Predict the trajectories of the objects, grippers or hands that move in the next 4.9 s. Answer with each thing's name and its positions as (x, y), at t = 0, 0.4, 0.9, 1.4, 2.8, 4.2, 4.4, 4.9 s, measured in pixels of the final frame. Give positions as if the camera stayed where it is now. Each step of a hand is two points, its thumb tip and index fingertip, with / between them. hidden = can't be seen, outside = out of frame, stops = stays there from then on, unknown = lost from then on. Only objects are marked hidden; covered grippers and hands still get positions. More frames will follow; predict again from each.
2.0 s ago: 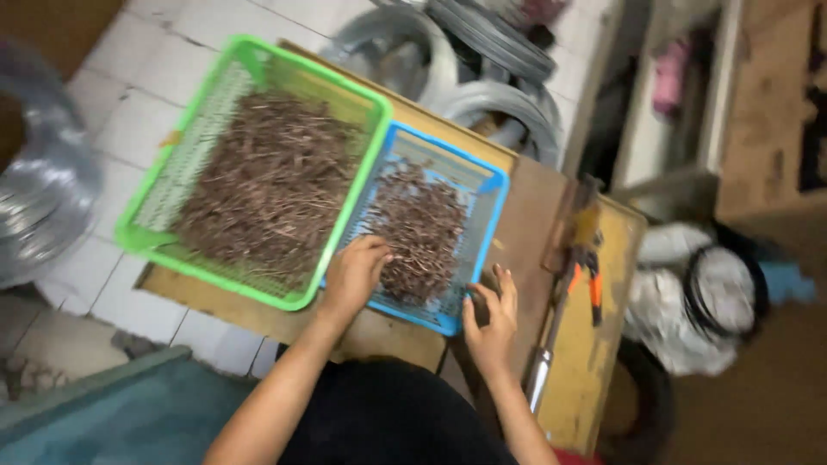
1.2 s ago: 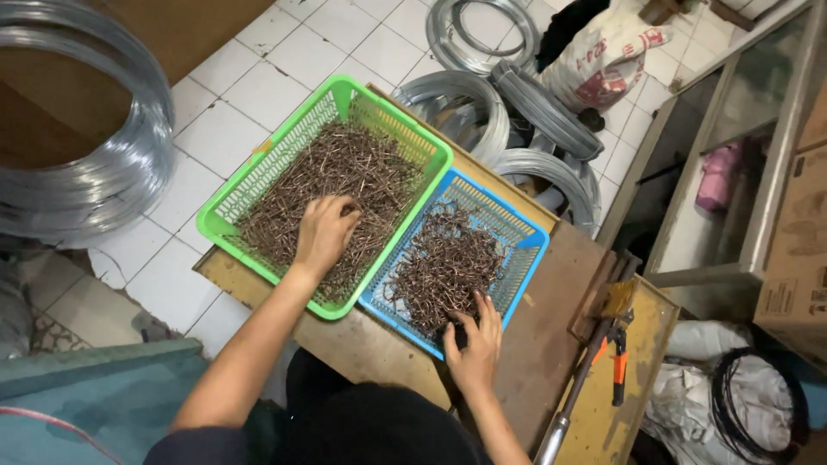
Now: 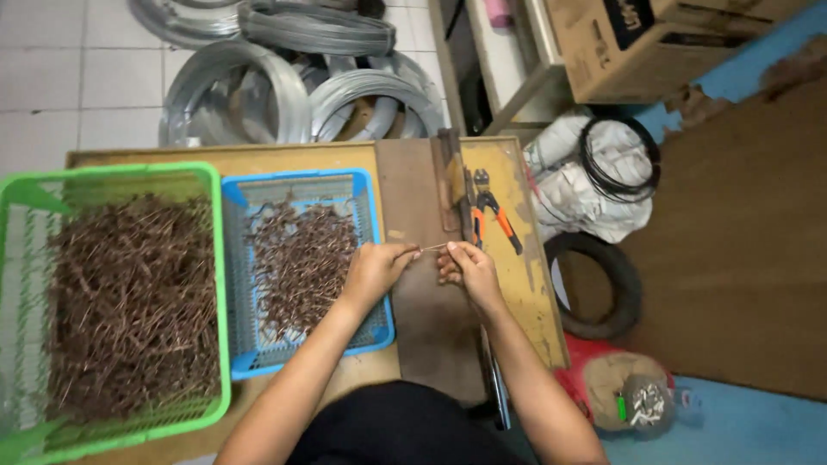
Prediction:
metal bender lever with chrome handle: (481, 316) (483, 289) (487, 290) (519, 278) (498, 278) (492, 271) stops
short copper wire piece: (433, 247) (442, 221) (434, 209) (434, 209) (448, 199) hidden hidden hidden
left hand: (414, 254)/(420, 247) (428, 224)/(428, 220) (416, 208)/(418, 207) (417, 210)/(419, 208) (442, 192)/(442, 189) stops
right hand: (450, 246)/(442, 250) (468, 270)/(480, 267) (469, 299)/(482, 307) (492, 283)/(506, 288) (479, 296)/(492, 305) (479, 260)/(466, 305) stops

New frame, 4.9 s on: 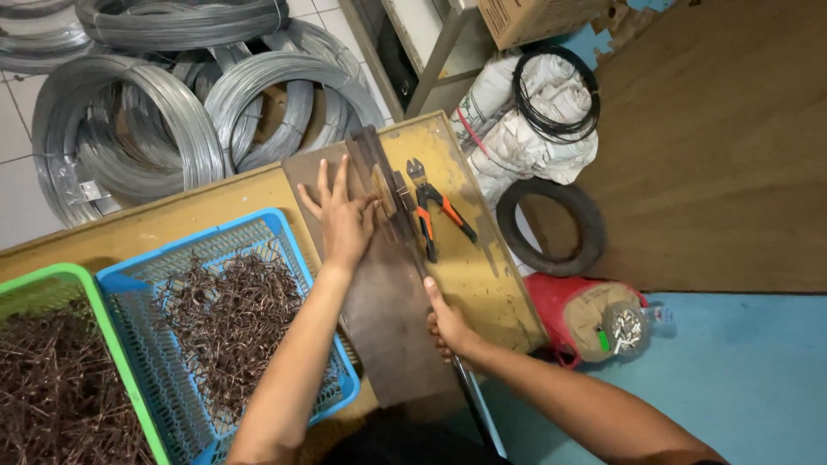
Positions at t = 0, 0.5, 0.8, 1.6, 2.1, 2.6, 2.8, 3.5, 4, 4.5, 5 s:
metal bender lever with chrome handle: (437, 300) (431, 293) (428, 286) (426, 284) (426, 287) (428, 291) (427, 289) (431, 290) (429, 290) (431, 292) (432, 297)

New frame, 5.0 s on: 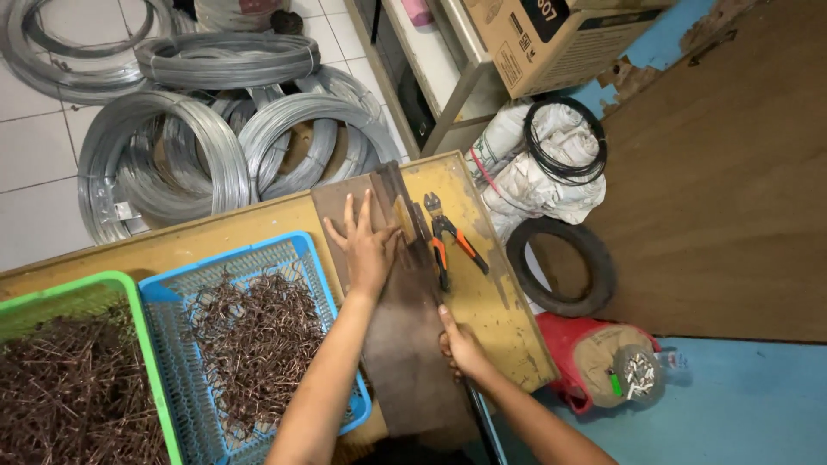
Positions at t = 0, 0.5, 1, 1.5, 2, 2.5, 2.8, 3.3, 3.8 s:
metal bender lever with chrome handle: (447, 320) (449, 326) (462, 315) (468, 315) (470, 319) (449, 327) (447, 326) (435, 346) (435, 346)
short copper wire piece: hidden hidden (404, 242) (410, 244) (408, 250) (375, 282) (365, 330) (317, 400) hidden
left hand: (400, 234)/(398, 231) (399, 232)/(398, 228) (400, 240)/(400, 236) (405, 248)/(403, 244) (401, 258)/(402, 252) (365, 298)/(361, 291) (353, 343)/(350, 334) (310, 408)/(309, 402) (280, 425)/(279, 415)
right hand: (442, 308)/(442, 355) (443, 332)/(461, 338) (451, 315)/(463, 326) (457, 312)/(466, 320) (456, 314)/(466, 323) (442, 329)/(456, 330) (445, 321)/(457, 311) (333, 403)/(325, 397) (319, 381)/(318, 369)

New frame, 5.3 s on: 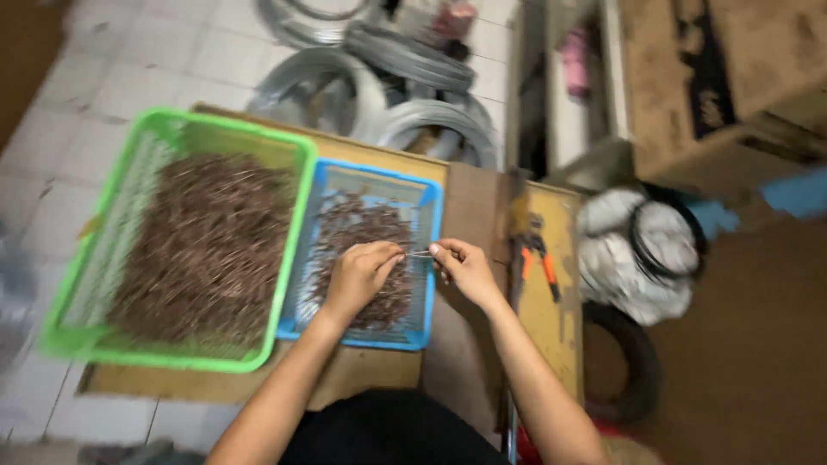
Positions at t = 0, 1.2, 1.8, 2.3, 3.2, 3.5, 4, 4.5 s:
metal bender lever with chrome handle: (512, 323) (547, 315) (545, 319) (543, 319) (520, 323) (520, 320) (521, 319) (527, 316)
short copper wire piece: (417, 254) (491, 236) (490, 232) (498, 236) (508, 232) hidden hidden hidden
left hand: (400, 259)/(404, 251) (474, 234)/(476, 234) (476, 233)/(476, 235) (491, 229)/(494, 230) (503, 225)/(505, 227) stops
right hand: (434, 250)/(431, 248) (548, 321)/(540, 325) (544, 321)/(536, 324) (540, 321)/(534, 324) (519, 331)/(508, 335) (526, 331)/(495, 337) (538, 308)/(485, 355) (533, 300)/(515, 347)

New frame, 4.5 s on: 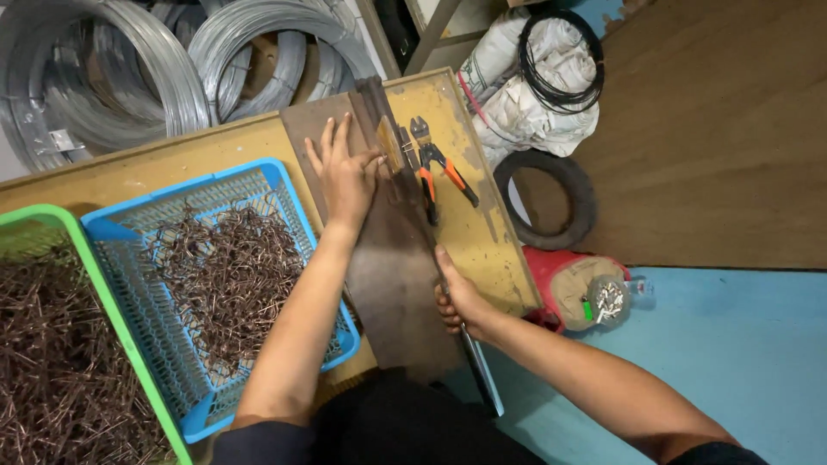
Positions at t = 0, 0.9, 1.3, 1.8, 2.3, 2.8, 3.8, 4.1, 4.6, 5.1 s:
metal bender lever with chrome handle: (441, 261) (434, 250) (430, 248) (431, 247) (433, 248) (434, 250) (435, 253) (435, 255) (434, 260) (444, 262)
right hand: (440, 242)/(443, 298) (436, 248)/(444, 297) (434, 251)/(440, 296) (434, 252)/(439, 298) (438, 256)/(439, 295) (437, 254)/(439, 298) (437, 255)/(438, 300) (435, 254)/(436, 299) (434, 269)/(440, 274) (443, 268)/(442, 273)

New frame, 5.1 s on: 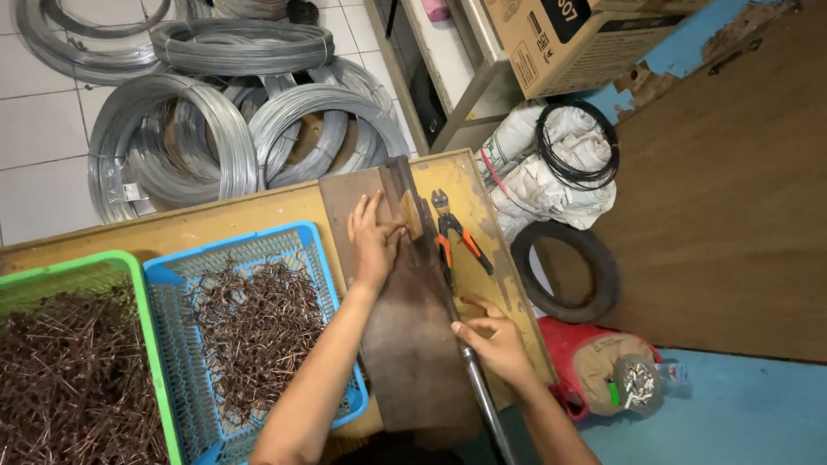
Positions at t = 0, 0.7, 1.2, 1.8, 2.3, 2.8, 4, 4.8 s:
metal bender lever with chrome handle: (456, 320) (472, 309) (470, 315) (450, 321) (444, 339) stops
short copper wire piece: hidden (414, 238) (413, 242) (379, 288) (312, 385) (293, 385) hidden hidden
short copper wire piece: hidden hidden hidden hidden hidden hidden (124, 389) (382, 364)
left hand: (404, 226)/(407, 225) (407, 242)/(407, 237) (404, 247)/(403, 243) (373, 296)/(367, 287) (302, 390)/(298, 384) (282, 398)/(279, 392) outside (376, 387)/(378, 377)
right hand: (455, 326)/(455, 332) (470, 307)/(470, 320) (464, 315)/(466, 325) (446, 327)/(453, 329) (407, 346)/(413, 329) (301, 380)/(313, 375) (152, 393)/(163, 381) (392, 354)/(388, 341)

